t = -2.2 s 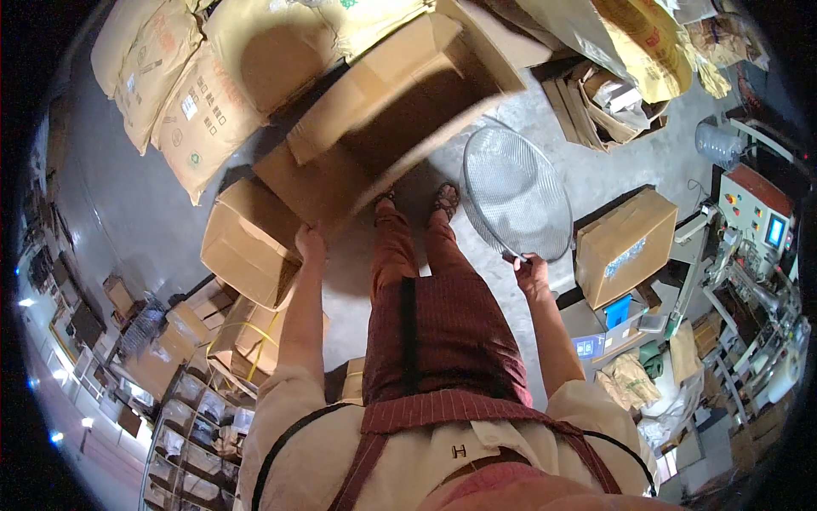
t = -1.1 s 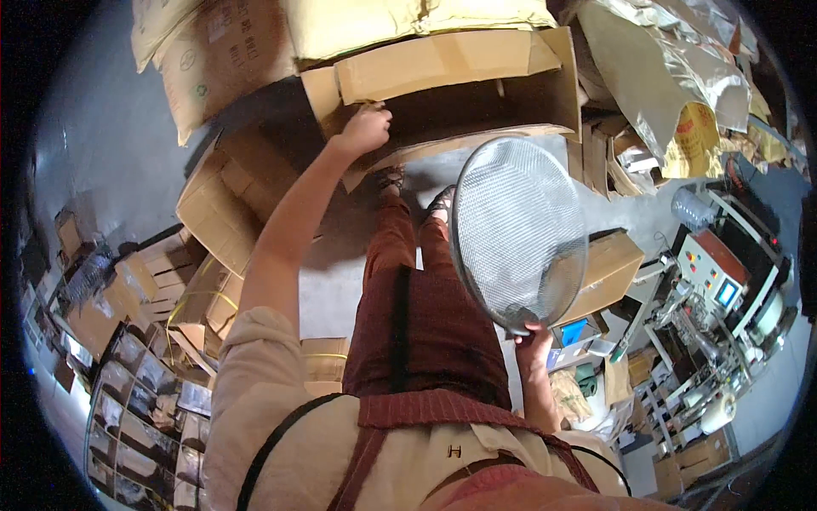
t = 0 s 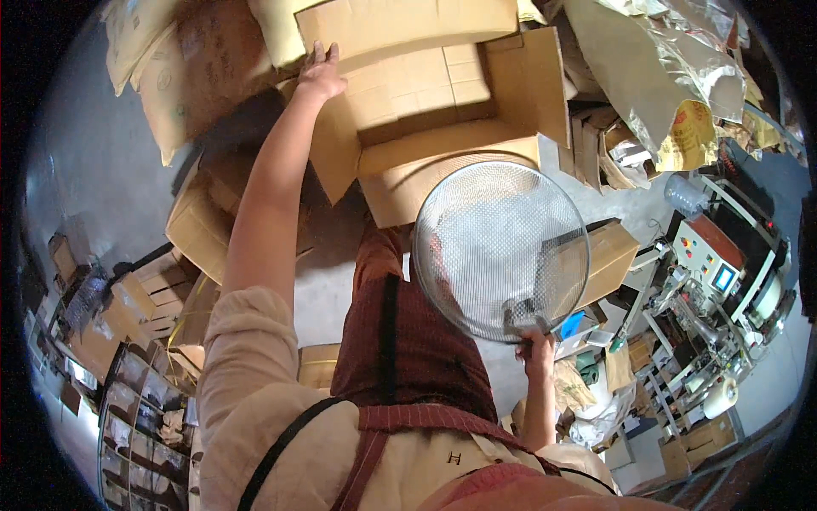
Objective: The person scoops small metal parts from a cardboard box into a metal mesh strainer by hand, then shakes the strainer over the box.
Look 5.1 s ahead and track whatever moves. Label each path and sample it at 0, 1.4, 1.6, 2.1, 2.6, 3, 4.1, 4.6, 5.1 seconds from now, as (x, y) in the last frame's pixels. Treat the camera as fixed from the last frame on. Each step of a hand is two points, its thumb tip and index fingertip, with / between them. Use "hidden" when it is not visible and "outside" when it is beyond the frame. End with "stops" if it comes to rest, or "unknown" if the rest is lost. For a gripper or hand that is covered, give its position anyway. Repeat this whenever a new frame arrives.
round metal mesh strainer: (500, 250) (515, 274) (509, 279) (486, 294) (481, 328) (536, 325) (602, 255) (615, 267) (605, 247)
large open cardboard box: (428, 109) (445, 92) stops
cardboard box with yellow strap: (217, 217) (202, 215) (154, 190) outside outside stops
left hand: (339, 78)/(333, 45) (203, 233)/(195, 221) (165, 221)/(152, 204) outside (447, 160)/(469, 146) (523, 295)/(511, 302) (610, 254)/(610, 239) (612, 270)/(619, 253) (615, 234)/(614, 224)
right hand: (532, 330)/(530, 331) (527, 343)/(523, 339) (512, 338)/(506, 333) (477, 354)/(473, 352) (454, 369)/(453, 366) (507, 371)/(505, 366) (569, 303)/(573, 298) (545, 335)/(546, 330) (552, 309)/(555, 306)

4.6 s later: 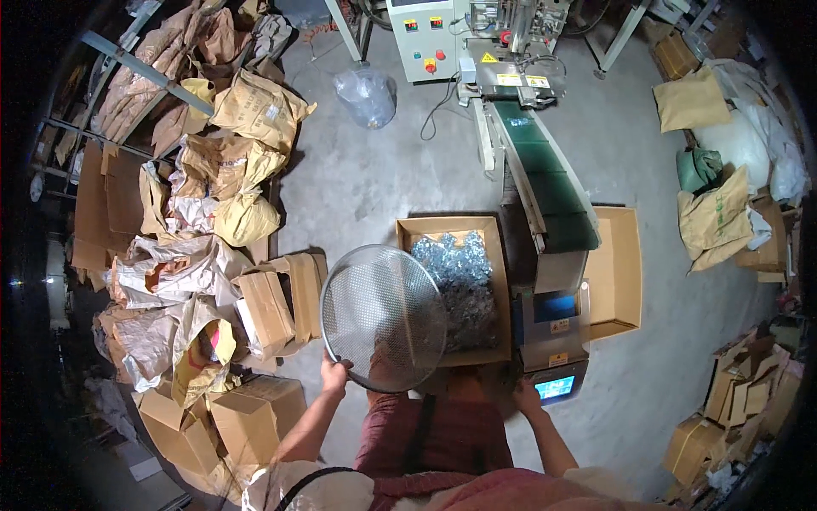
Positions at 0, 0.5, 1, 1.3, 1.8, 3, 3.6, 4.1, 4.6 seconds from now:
round metal mesh strainer: (383, 318) (369, 325) (367, 328) (364, 332) (360, 332) (368, 330) stops
bunch of bagged metal parts: hidden hidden hidden (483, 313) (380, 329) (388, 325) (382, 336) (379, 325) (382, 325)
left hand: (349, 365)/(336, 347) (317, 354)/(316, 346) (313, 344)/(316, 330) (312, 344)/(314, 329) (304, 342)/(304, 331) (309, 335)/(309, 336) (309, 335)/(310, 325) (305, 336)/(308, 335) (317, 331)/(318, 328)
right hand: (514, 391)/(518, 379) (473, 379)/(483, 362) (477, 330)/(472, 305) (477, 317)/(486, 304) (456, 313)/(472, 280) (458, 288)/(458, 268) (454, 318)/(461, 289) (471, 307)/(477, 292) (460, 337)/(466, 306)

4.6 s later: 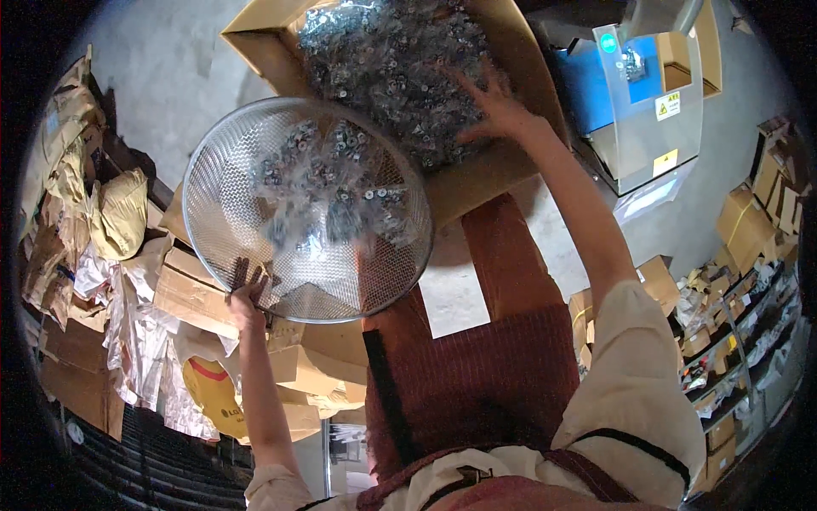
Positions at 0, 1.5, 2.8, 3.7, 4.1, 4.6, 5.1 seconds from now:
round metal mesh strainer: (308, 210) (310, 211) (326, 232) (355, 426) (317, 374) (326, 385) (322, 383)
bunch of bagged metal parts: (329, 185) (329, 190) (317, 220) (344, 425) (310, 370) (318, 381) (313, 377)
left hand: (255, 281)/(253, 276) (257, 283)/(253, 274) (286, 303)/(276, 291) (374, 451)/(369, 447) (319, 396)/(317, 392) (335, 408)/(331, 403) (300, 413)/(301, 408)
right hand: (466, 145)/(449, 82) (423, 144)/(403, 112) (446, 173)/(438, 164) (341, 399)/(329, 388) (329, 353)/(322, 342) (327, 366)/(322, 354) (338, 338)/(337, 332)

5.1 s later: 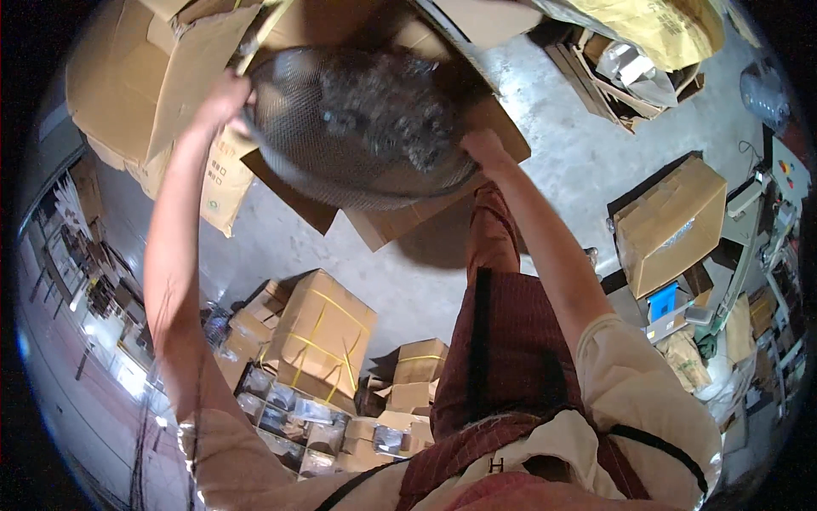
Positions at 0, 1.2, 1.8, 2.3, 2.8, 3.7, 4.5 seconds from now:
round metal mesh strainer: (361, 125) (427, 65) (515, 153) (596, 188) (600, 175) (675, 257) (651, 153)
large open cardboard box: (377, 115) (358, 125) (379, 122) (387, 113) (393, 131) stops
bunch of bagged metal parts: (387, 109) hidden (396, 60) (396, 60) (396, 60) hidden hidden
left hand: (243, 84)/(245, 85) (356, 181)/(361, 182) (391, 166)/(418, 182) (407, 144)/(424, 151) (448, 95)/(455, 106) (643, 260)/(639, 233) (679, 154)/(674, 135)
right hand: (468, 151)/(470, 147) (490, 143)/(492, 154) (596, 236)/(584, 223) (658, 259)/(657, 262) (654, 244)/(650, 248) (673, 316)/(676, 302) (664, 199)/(676, 199)

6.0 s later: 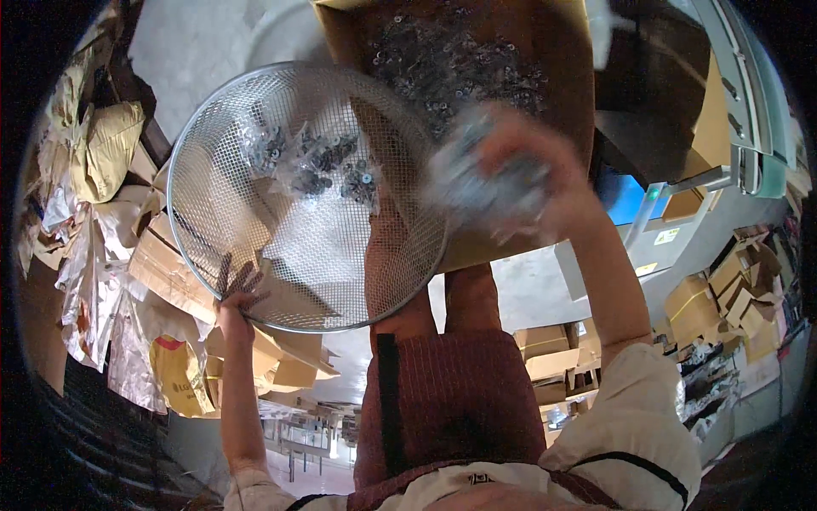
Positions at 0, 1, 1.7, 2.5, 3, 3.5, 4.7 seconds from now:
round metal mesh strainer: (309, 197) (313, 191) (315, 184) (315, 183) (317, 183) (309, 175) (317, 177)
bunch of bagged metal parts: (310, 162) (326, 172) (326, 183) (321, 185) (324, 178) (317, 184) (330, 183)
left hand: (246, 297)/(237, 264) (248, 289)/(245, 271) (249, 278)/(245, 261) (248, 279)/(241, 255) (248, 277)/(238, 254) (246, 273)/(236, 247) (253, 278)/(240, 253)
right hand: (510, 198)/(493, 132) (519, 211)/(533, 138) (488, 99)/(496, 74) (428, 115)/(429, 85) (473, 298)/(485, 216) (503, 119)/(500, 83) (483, 186)/(476, 155)

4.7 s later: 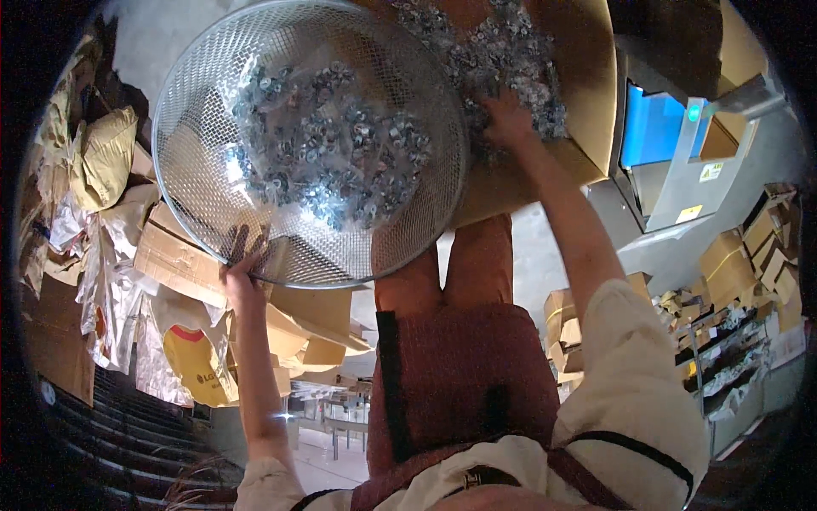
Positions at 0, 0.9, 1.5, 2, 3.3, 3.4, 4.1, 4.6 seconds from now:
bunch of bagged metal parts: (325, 147) (320, 144) (323, 138) (322, 141) (336, 135) (329, 141) (328, 129) (330, 134)
right hand: (494, 131)/(481, 99) outside (522, 112)/(520, 91) (487, 5)/outside outside (430, 32)/(397, 21) (553, 137)/(555, 116) (506, 45)/(504, 20)

